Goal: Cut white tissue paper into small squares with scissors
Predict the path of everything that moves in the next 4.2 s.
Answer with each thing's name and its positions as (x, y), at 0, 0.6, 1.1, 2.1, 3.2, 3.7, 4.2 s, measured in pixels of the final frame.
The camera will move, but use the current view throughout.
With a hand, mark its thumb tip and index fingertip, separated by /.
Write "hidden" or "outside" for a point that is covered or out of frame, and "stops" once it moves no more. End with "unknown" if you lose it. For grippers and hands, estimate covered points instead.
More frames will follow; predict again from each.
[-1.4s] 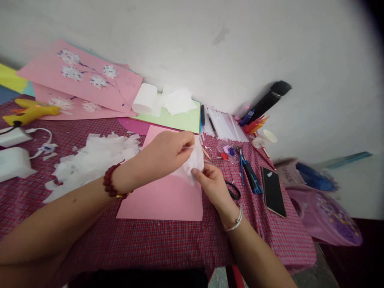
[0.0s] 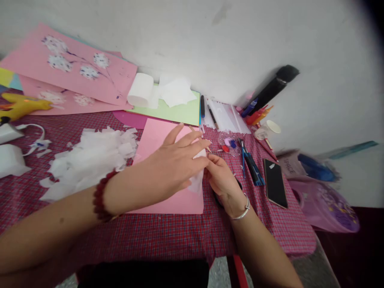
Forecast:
white tissue paper sheet: (197, 172) (197, 171) (192, 172) (185, 186) (183, 180) (183, 177) (183, 176)
left hand: (192, 173)/(206, 163) (198, 159)/(195, 166) (184, 159)/(192, 163) (192, 166)/(189, 170) (196, 153)/(192, 156) (194, 149)/(190, 153) (194, 148)/(192, 152)
right hand: (198, 158)/(201, 163) (196, 164)/(197, 156) (199, 161)/(199, 154) (195, 174)/(197, 172) (197, 171)/(199, 164) (197, 169)/(198, 168) (199, 166)/(199, 166)

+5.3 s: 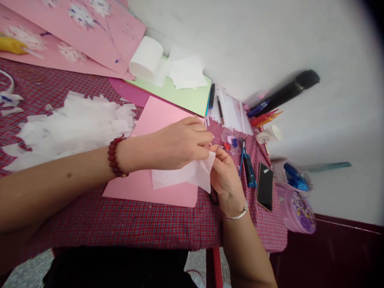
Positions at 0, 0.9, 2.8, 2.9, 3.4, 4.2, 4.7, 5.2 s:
white tissue paper sheet: (189, 174) (190, 175) (188, 176) (191, 170) (210, 155) (199, 165) (209, 157) (206, 170)
right hand: (205, 153)/(209, 157) (212, 155)/(210, 154) (207, 154)/(208, 158) (210, 154)/(210, 157) (221, 154)/(217, 155) (215, 160)/(212, 160) (218, 159)/(215, 158) (212, 160)/(212, 161)

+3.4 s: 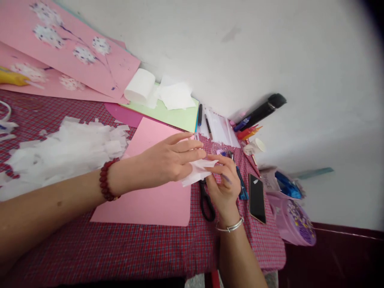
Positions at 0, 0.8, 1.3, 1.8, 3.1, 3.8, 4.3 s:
white tissue paper sheet: (198, 171) (188, 182) (197, 174) (195, 187) (181, 203) (175, 194) (176, 202)
left hand: (193, 168)/(190, 171) (191, 177)/(185, 186) (191, 172)/(189, 175) (192, 171)/(205, 165) (182, 184)/(185, 177) (180, 175)/(166, 177) (187, 182)/(179, 184)
right hand: (209, 170)/(205, 171) (203, 176)/(200, 176) (207, 174)/(202, 175) (200, 176)/(200, 177) (191, 180)/(189, 180) (190, 181)/(191, 184) (190, 179)/(194, 187)

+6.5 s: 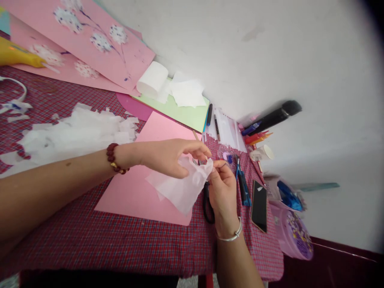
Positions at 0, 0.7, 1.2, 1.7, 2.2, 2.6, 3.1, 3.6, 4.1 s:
left hand: (185, 170)/(208, 163) (197, 169)/(195, 173) (195, 171)/(202, 172) (203, 173)/(200, 179) (202, 169)/(201, 173) (196, 169)/(209, 167) (199, 168)/(196, 173) (200, 164)/(196, 171) (192, 164)/(199, 172)
right hand: (209, 166)/(211, 168) (203, 181)/(206, 168) (199, 180)/(201, 182) (204, 181)/(203, 177) (207, 176)/(206, 178) (207, 174)/(206, 177) (207, 173)/(206, 175) (199, 175)/(200, 170) (202, 174)/(201, 175)

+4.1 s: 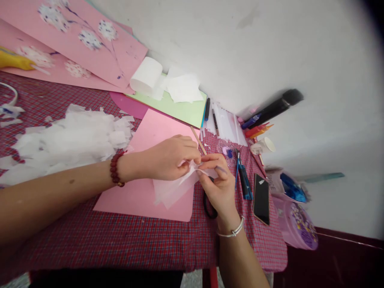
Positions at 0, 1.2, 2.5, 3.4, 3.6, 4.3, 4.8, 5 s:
white tissue paper sheet: (178, 185) (186, 210) (181, 224) (188, 208) (175, 210) (170, 199) (165, 178) (175, 187)
left hand: (189, 160)/(197, 168) (181, 171)/(186, 171) (166, 215)/(167, 202) (166, 194)/(157, 205) (171, 176)/(165, 186) (176, 180)/(168, 174) (164, 156)/(142, 172) (177, 177)/(158, 190)
right hand: (200, 170)/(198, 171) (192, 179)/(190, 184) (171, 205)/(174, 199) (186, 184)/(187, 180) (184, 184)/(187, 181) (182, 179)/(180, 184) (195, 174)/(185, 185) (189, 183)/(174, 180)

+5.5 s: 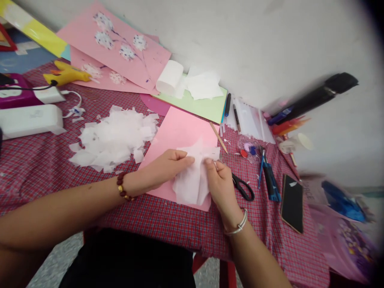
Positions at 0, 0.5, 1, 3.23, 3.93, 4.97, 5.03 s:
white tissue paper sheet: (195, 174) (191, 177) (190, 175) (204, 186) (186, 184) (182, 192) (178, 203)
white tissue paper sheet: hidden hidden hidden (207, 135) (201, 130) stops
left hand: (197, 160)/(191, 170) (194, 151)/(185, 161) (194, 148)/(186, 158) (199, 138)/(215, 128) (179, 181)/(180, 156) (196, 201)/(228, 192) (200, 194)/(231, 192)
right hand: (205, 158)/(210, 176) (199, 161)/(200, 164) (191, 172)/(192, 168) (215, 183)/(208, 168) (200, 184)/(195, 158) (232, 201)/(233, 183) (231, 199)/(232, 181)

